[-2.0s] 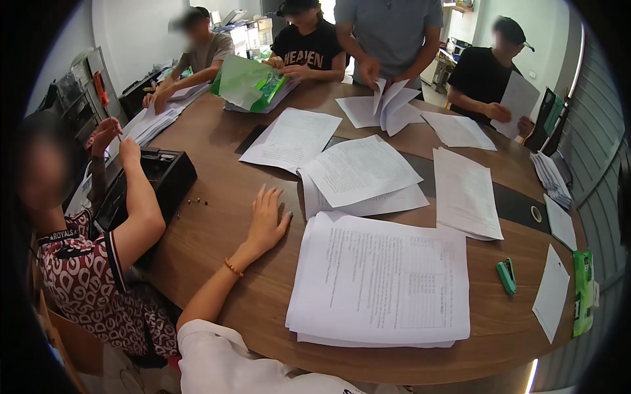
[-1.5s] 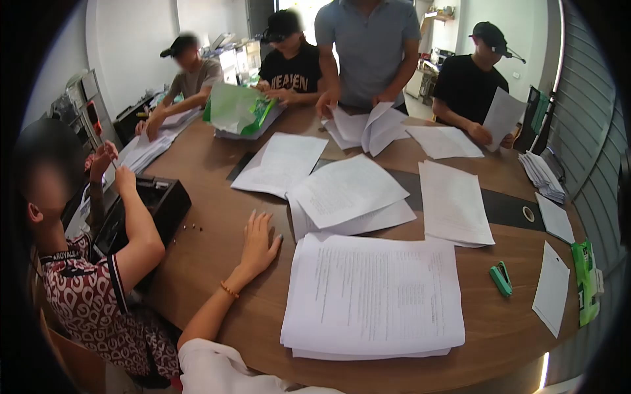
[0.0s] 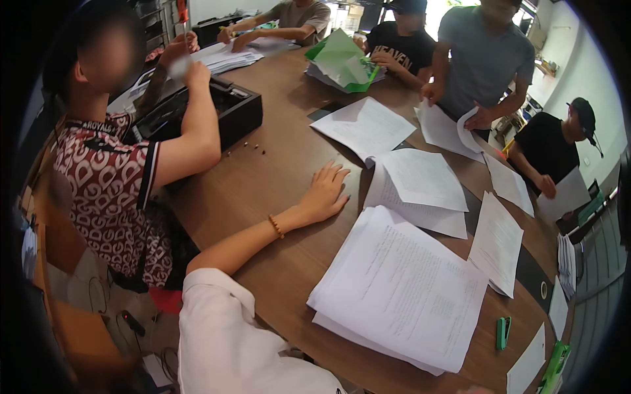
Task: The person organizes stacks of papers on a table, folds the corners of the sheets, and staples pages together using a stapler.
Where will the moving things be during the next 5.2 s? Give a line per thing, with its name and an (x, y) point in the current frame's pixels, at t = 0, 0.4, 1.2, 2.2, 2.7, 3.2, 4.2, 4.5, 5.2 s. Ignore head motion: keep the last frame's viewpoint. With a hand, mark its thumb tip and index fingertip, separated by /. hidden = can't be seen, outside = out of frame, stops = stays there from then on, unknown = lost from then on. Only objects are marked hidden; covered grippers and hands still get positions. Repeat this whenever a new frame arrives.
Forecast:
small shiny wrapped packet: hidden (287, 192) (274, 157) (274, 157) hidden hidden hidden hidden hidden
left hand: (346, 197)/(347, 172) (344, 200)/(348, 176) (408, 193)/(427, 196) unknown
right hand: outside/(482, 368) (313, 183)/(323, 165) (510, 334)/(510, 331) unknown

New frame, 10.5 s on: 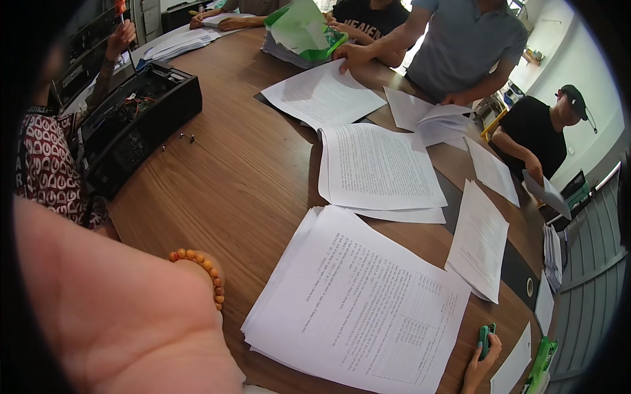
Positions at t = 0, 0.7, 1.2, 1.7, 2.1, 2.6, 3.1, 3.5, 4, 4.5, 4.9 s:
right hand: (481, 343)/(492, 333) (481, 347)/(490, 337) (481, 347)/(490, 337) (481, 346)/(489, 337) (481, 346)/(489, 337) (481, 345)/(489, 337) (483, 345)/(492, 334) (482, 346)/(493, 335) (480, 333)/(462, 320) (481, 321)/(462, 311) (481, 323)/(465, 315)

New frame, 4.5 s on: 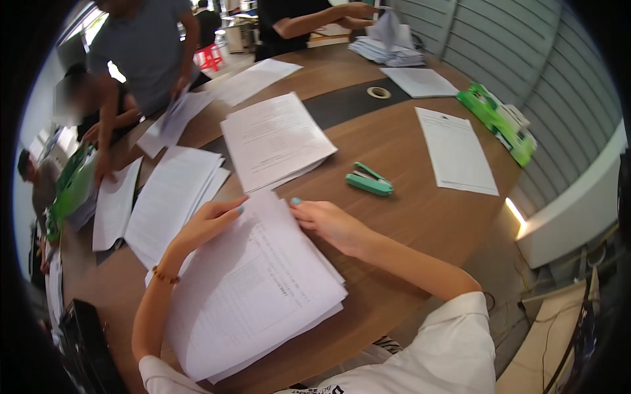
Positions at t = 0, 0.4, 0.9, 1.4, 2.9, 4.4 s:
thick stack of printed white sheets: (254, 286) (254, 286) (254, 286) (254, 286) (247, 278) (219, 263)
left hand: (238, 216)/(248, 203) (239, 218)/(246, 201) (246, 224)/(246, 205) (246, 221)/(242, 205) (181, 328)/(153, 306) (158, 338)/(140, 316)
right hand: (292, 202)/(279, 212) (289, 204)/(277, 214) (290, 208)/(281, 208) (285, 214)/(275, 214) (259, 254)/(254, 226) (277, 271)/(269, 248)

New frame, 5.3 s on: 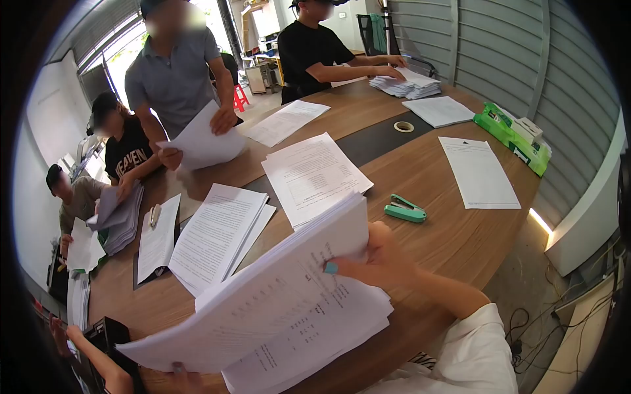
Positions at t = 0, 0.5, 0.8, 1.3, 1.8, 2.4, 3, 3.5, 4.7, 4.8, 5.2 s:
thick stack of printed white sheets: (258, 300) (263, 307) (241, 285) (254, 288) (251, 292) (241, 280) (240, 273) (290, 309) (294, 310) stops
left hand: (166, 350)/(149, 338) (164, 358)/(147, 347) (175, 357)/(154, 344) (195, 361)/(173, 342) (197, 354)/(185, 342) (208, 344)/(198, 336) (200, 346)/(182, 330) (222, 352)/(220, 340) (206, 303)/(195, 299) (253, 274)/(242, 256) (302, 258)/(292, 238)
right hand: (326, 269)/(314, 237) (330, 278)/(323, 260) (308, 278)/(302, 258) (320, 281)/(316, 268) (320, 282)/(312, 272) (312, 289)/(305, 274) (317, 283)/(308, 266) (330, 297)/(326, 290) (353, 288)/(364, 293) (353, 288)/(361, 291) (358, 232)/(355, 242)

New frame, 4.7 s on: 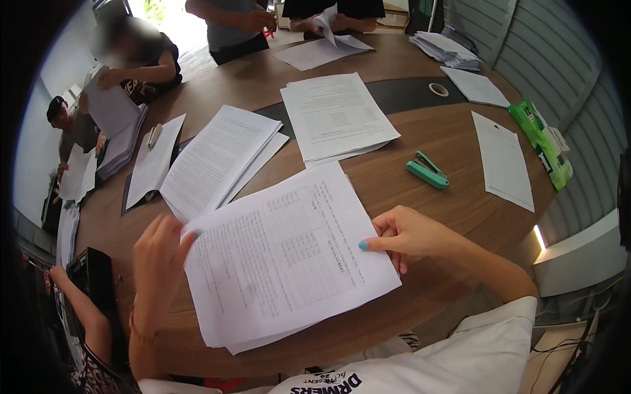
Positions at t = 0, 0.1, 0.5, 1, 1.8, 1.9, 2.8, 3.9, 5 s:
thick stack of printed white sheets: (291, 256) (292, 256) (291, 259) (293, 252) (297, 251) (298, 250) (294, 251) (278, 257) (283, 250)
left hand: (193, 237)/(181, 231) (253, 208)/(244, 185) (312, 198)/(304, 173) (310, 197)/(308, 170) (309, 197)/(311, 167) (309, 197)/(309, 169) (308, 192)/(312, 166) (313, 191)/(315, 169) (313, 200)/(313, 171)
right hand: (365, 245)/(374, 252) (364, 244)/(370, 249) (381, 181)/(374, 192) (357, 200)/(348, 181) (344, 204)/(342, 173) (344, 204)/(343, 171) (342, 204)/(341, 171) (344, 201)/(339, 173) (358, 173)/(351, 138)

